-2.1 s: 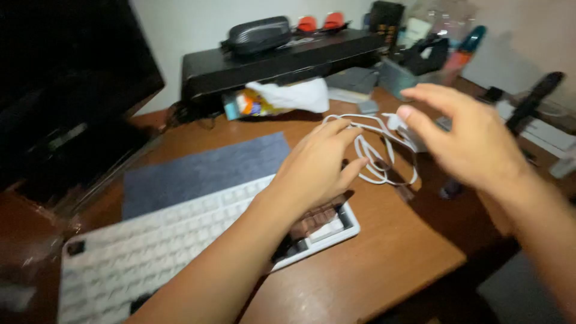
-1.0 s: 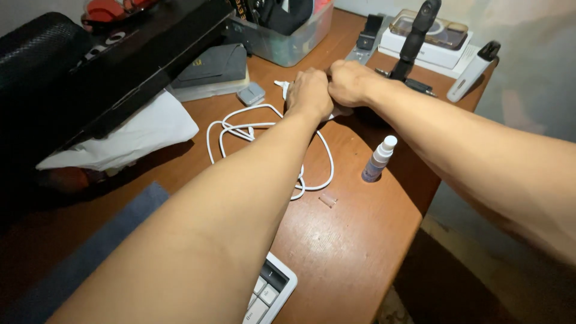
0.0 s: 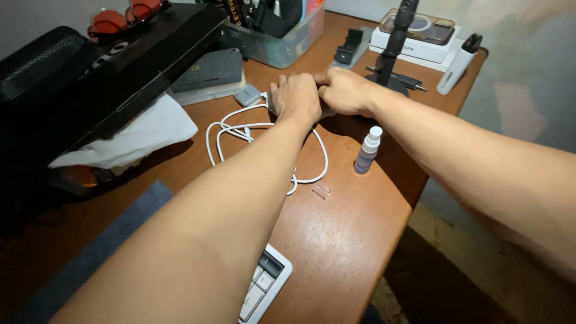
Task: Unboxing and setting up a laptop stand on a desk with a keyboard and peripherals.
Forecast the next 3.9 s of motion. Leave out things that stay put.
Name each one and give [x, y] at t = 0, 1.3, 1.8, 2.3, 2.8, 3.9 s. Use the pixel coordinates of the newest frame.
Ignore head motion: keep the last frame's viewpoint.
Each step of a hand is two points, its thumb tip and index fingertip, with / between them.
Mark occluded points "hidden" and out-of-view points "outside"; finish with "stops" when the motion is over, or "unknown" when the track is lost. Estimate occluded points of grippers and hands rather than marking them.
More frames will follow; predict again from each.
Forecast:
silver folding laptop stand: [331, 72] [330, 66] [328, 56] [319, 57] [312, 44] [276, 26]
left hand: [318, 106]/[309, 89] [333, 92]/[317, 76] [324, 83]/[317, 72] [316, 68]/[285, 58] [315, 57]/[285, 48] [287, 8]/[294, 20]
right hand: [320, 92]/[306, 87] [342, 53]/[341, 60] [337, 50]/[339, 56] [333, 50]/[335, 48] [326, 26]/[323, 39] outside

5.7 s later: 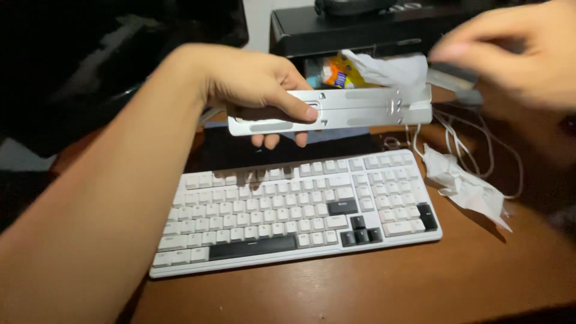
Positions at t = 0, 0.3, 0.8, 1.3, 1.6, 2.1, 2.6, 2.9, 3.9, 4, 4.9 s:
silver folding laptop stand: [329, 109] [288, 78] [279, 69] [290, 79] [292, 72] [279, 26] [285, 70] [283, 75] [288, 71] [287, 71] [283, 80]
left hand: [317, 106]/[316, 121] [277, 21]/[267, 57] [271, 38]/[285, 42] [242, 52]/[254, 56] [230, 40]/[240, 62] outside [230, 40]/[239, 43] [240, 50]/[237, 54] outside/[235, 8] outside/[235, 9] [224, 46]/[242, 56]
right hand: [450, 43]/[453, 47] [310, 90]/[302, 95] [282, 58]/[272, 63] [335, 65]/[326, 74] [345, 48]/[337, 57] [336, 7]/[325, 9] [333, 55]/[323, 60] [330, 59]/[320, 65] [351, 16]/[333, 15] [350, 17]/[330, 15] [337, 38]/[320, 36]

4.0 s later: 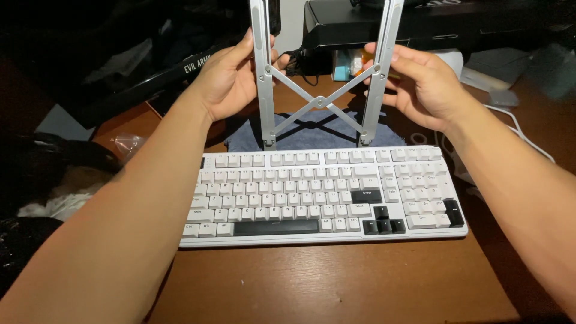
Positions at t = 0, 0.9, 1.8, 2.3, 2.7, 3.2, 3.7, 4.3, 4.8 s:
silver folding laptop stand: [320, 102] [316, 110] [286, 94] [266, 98] [281, 110] [287, 121] [295, 120] [295, 118] [293, 116]
left hand: [249, 30]/[274, 40] [258, 75]/[275, 84] [232, 82]/[236, 97] [216, 86]/[221, 104] [235, 89]/[234, 101] [250, 100]/[247, 120] [247, 108]/[257, 119] [247, 109]/[256, 116] [244, 107]/[255, 113]
right hand: [391, 52]/[369, 48] [375, 71]/[357, 68] [324, 50]/[327, 74] [298, 57]/[300, 76] [318, 79]/[319, 99] [325, 101]/[324, 115] [343, 108]/[328, 118] [354, 81]/[344, 82] [349, 64]/[321, 99]

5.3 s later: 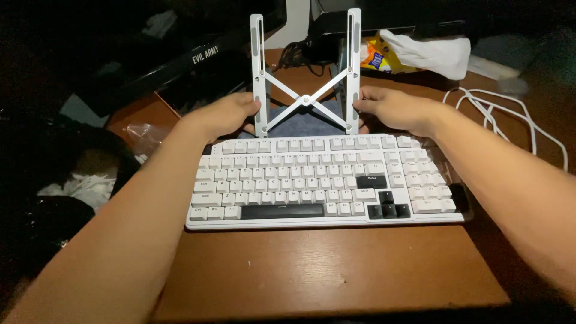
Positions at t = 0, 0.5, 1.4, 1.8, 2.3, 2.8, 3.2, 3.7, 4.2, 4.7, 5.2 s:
silver folding laptop stand: [306, 99] [315, 117] [319, 122] [319, 119] [320, 118] [320, 117] [320, 115] [320, 113] [319, 115] [316, 116] [314, 115]
left hand: [260, 103]/[268, 115] [268, 119]/[275, 129] [263, 139]/[276, 132] [265, 134]/[278, 123] [267, 133]/[282, 120] [273, 126]/[283, 123] [271, 127]/[281, 121] [270, 124]/[282, 121] [268, 140]/[277, 135] [262, 140]/[271, 142] [260, 133]/[274, 130]
right hand: [354, 103]/[351, 112] [367, 122]/[357, 128] [375, 133]/[362, 131] [378, 127]/[364, 121] [379, 124]/[362, 115] [381, 128]/[361, 111] [372, 124]/[359, 104] [368, 107]/[359, 96] [371, 109]/[367, 96] [366, 115]/[358, 106] [365, 111]/[357, 107]

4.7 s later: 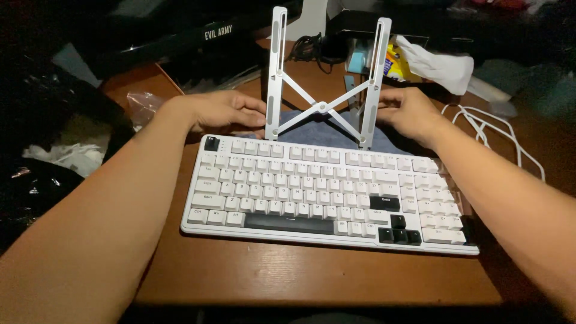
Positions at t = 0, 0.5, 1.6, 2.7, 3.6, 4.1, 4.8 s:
left hand: [264, 122]/[273, 126] [264, 115]/[277, 115] [256, 128]/[269, 121] [262, 123]/[273, 113] [257, 116]/[266, 110] [257, 118]/[270, 119] [263, 122]/[277, 121]
right hand: [370, 115]/[364, 104] [370, 110]/[362, 105] [363, 113]/[357, 109] [375, 114]/[374, 106] [378, 110]/[376, 108] [413, 66]/[406, 72] [280, 123]/[279, 127]

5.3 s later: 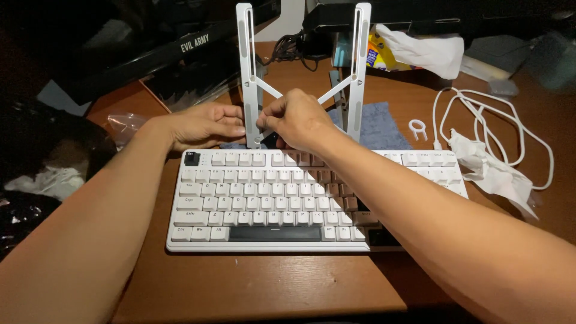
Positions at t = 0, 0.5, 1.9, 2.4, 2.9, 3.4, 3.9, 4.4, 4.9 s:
left hand: [245, 130]/[259, 125] [245, 126]/[255, 121] [256, 113]/[254, 131] [250, 83]/[261, 101] [242, 98]/[249, 97] [256, 106]/[257, 105] [250, 104]/[253, 103] [229, 103]/[225, 97] [179, 203]/[167, 188]
right hand: [262, 121]/[262, 124] [267, 124]/[261, 125] [263, 131]/[265, 126] [268, 127]/[265, 124] [373, 44]/[368, 61] [356, 99]/[350, 91] [356, 100]/[355, 91] [373, 111]/[369, 104] [460, 198]/[467, 175]

